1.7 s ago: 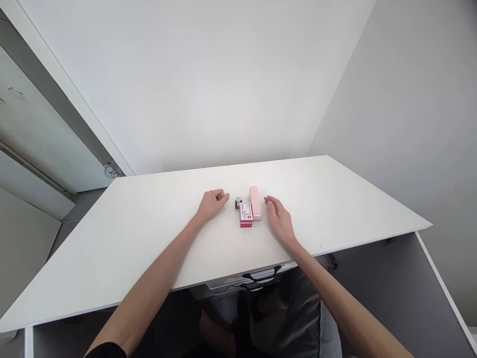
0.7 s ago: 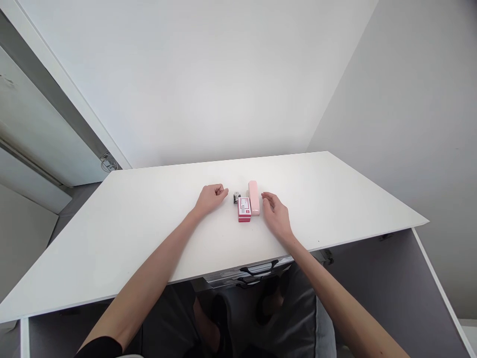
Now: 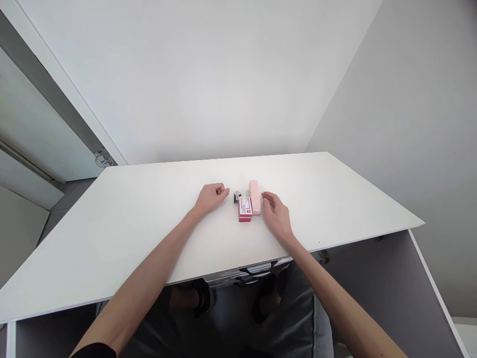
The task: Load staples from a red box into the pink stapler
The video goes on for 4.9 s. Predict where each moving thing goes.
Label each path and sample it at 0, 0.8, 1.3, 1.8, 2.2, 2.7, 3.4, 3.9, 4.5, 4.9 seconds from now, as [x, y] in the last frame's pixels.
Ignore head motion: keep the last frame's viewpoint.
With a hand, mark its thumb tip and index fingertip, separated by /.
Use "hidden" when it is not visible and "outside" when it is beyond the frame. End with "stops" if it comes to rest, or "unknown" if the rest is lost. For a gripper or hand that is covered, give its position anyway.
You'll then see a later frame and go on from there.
red and white staple box: [245, 206] [245, 206] [245, 206] [245, 206] [242, 207] [243, 208] [224, 197] [166, 188] [168, 188] [177, 190]
red and white staple box: [245, 217] [245, 217] [245, 217] [245, 217] [243, 218] [243, 218] [225, 207] [169, 196] [170, 196] [167, 192]
red and white staple box: [245, 221] [245, 221] [245, 221] [245, 221] [243, 221] [242, 221] [225, 211] [170, 200] stops
left hand: [228, 191]/[217, 196] [228, 195]/[217, 199] [228, 195]/[217, 199] [227, 202]/[216, 208] [239, 219]/[229, 206] [242, 227]/[233, 202] [223, 213]/[214, 193] [167, 203]/[153, 187] [168, 203]/[160, 191] [166, 203]/[161, 191]
right hand: [266, 201]/[262, 193] [265, 204]/[261, 195] [265, 205]/[260, 197] [263, 206]/[258, 198] [265, 208]/[258, 197] [264, 212]/[259, 200] [264, 211]/[259, 201] stops

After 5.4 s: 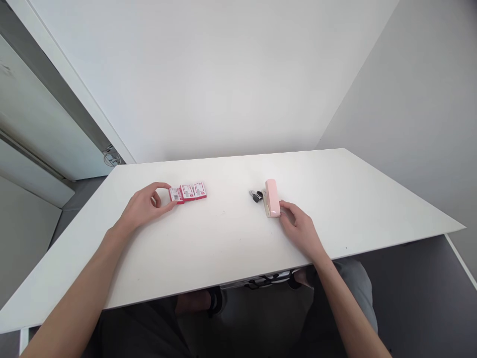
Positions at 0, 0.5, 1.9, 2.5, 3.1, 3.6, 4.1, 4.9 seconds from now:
pink stapler: [272, 198] [272, 198] [272, 198] [272, 198] [272, 198] [272, 198] [273, 197] [272, 215]
red and white staple box: [188, 192] [187, 194] [176, 197] stops
red and white staple box: [176, 195] [175, 197] [164, 201] stops
black binder clips: [256, 196] [256, 196] [256, 196] [245, 192] [214, 186] [189, 181] [192, 183] [192, 183]
left hand: [176, 204]/[171, 191] [182, 201]/[183, 188] [226, 211]/[233, 198] [246, 205]/[249, 190] [213, 189]/[209, 178] [208, 188]/[196, 175] [246, 208]/[251, 196] [265, 221]/[258, 222]
right hand: [283, 214]/[276, 204] [283, 214]/[276, 204] [277, 209]/[277, 201] [279, 208]/[277, 201] [279, 209]/[277, 203] [279, 209]/[277, 203] [273, 213]/[276, 202] [269, 220]/[272, 213]

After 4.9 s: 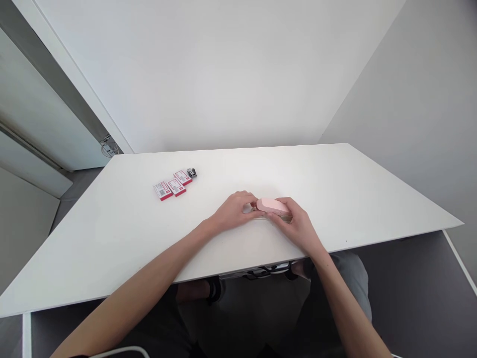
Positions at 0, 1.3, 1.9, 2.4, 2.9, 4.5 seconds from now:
pink stapler: [273, 207] [278, 210] [279, 209] [273, 197] [270, 194] [269, 193]
red and white staple box: [183, 177] [183, 177] [183, 177] [183, 177] [183, 177] [191, 164]
left hand: [265, 213]/[258, 214] [272, 223]/[262, 222] [268, 226]/[266, 211] [255, 204]/[251, 195] [254, 199]/[251, 191] [174, 151]/[186, 157]
right hand: [270, 212]/[273, 205] [280, 209]/[276, 206] [293, 200]/[283, 194] [300, 198]/[310, 187] [304, 202]/[311, 196] [295, 205]/[294, 202]

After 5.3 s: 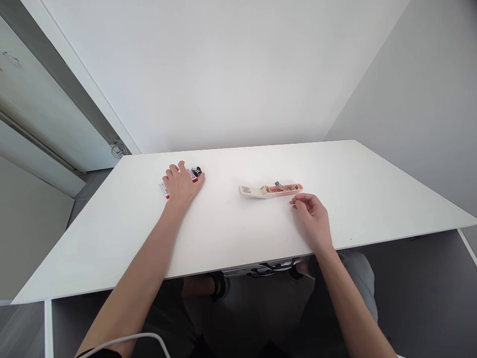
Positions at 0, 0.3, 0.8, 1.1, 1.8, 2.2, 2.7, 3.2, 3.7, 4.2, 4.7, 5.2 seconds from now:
red and white staple box: [165, 189] [165, 189] [177, 171] hidden hidden hidden hidden hidden hidden [200, 179] [239, 192] [261, 208]
left hand: [201, 174]/[184, 163] [202, 173]/[186, 161] [151, 157]/[173, 154] [180, 161]/[180, 161] [172, 165]/[175, 171] [168, 165]/[167, 168] [169, 165]/[171, 174] [171, 164]/[173, 173] [166, 162]/[173, 170] [193, 157]/[199, 159] [246, 180]/[244, 174] [278, 212]/[270, 200]
right hand: [297, 203]/[295, 200] [297, 203]/[295, 200] [296, 203]/[294, 200] [295, 203]/[294, 201] [296, 202]/[294, 200] [296, 203]/[294, 201] [296, 204]/[293, 201] [296, 203]/[294, 202] [296, 204]/[293, 202] [294, 204]/[291, 202] [275, 213]/[274, 215] [270, 216]/[265, 217]

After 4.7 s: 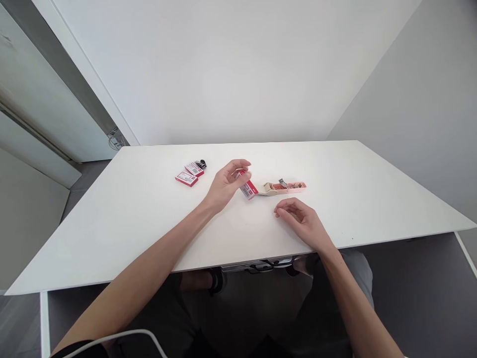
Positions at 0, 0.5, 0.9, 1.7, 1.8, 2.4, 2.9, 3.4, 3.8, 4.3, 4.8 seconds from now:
red and white staple box: [247, 186] [266, 204] [275, 203] [276, 201] [276, 202] [271, 200] [270, 198] [270, 196] [272, 196] [272, 201] [270, 194]
left hand: [252, 175]/[249, 169] [283, 209]/[276, 196] [277, 199]/[269, 195] [279, 205]/[277, 189] [279, 207]/[275, 190] [276, 198]/[265, 191] [276, 195]/[264, 191] [275, 194]/[263, 189] [274, 197]/[265, 185] [281, 213]/[282, 195] [267, 188]/[272, 203]
right hand: [279, 210]/[278, 211] [274, 213]/[269, 213] [280, 208]/[273, 208] [284, 206]/[278, 220] [284, 207]/[278, 220] [282, 209]/[273, 208] [279, 211]/[276, 203] [280, 211]/[279, 202] [284, 208]/[281, 198] [281, 208]/[274, 192] [281, 210]/[274, 196]

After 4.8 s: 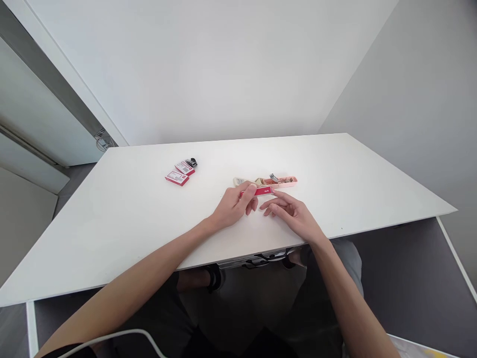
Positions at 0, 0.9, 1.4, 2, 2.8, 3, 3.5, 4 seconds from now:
red and white staple box: [259, 190] [162, 191] [162, 190] stops
silver strip of staples: [241, 214] [241, 214] [241, 214] [242, 211] [260, 189] [271, 184] [275, 170] [268, 176]
left hand: [255, 184]/[262, 199] [167, 198]/[163, 186] [177, 191]/[159, 175] [202, 193]/[203, 182] [240, 186]/[242, 178] stops
right hand: [271, 206]/[264, 192] [271, 205]/[264, 203] [264, 211]/[257, 206] [240, 212]/[239, 212] [258, 191]/[253, 187] [270, 187]/[266, 183] [278, 170]/[272, 173] [272, 175]/[265, 179]

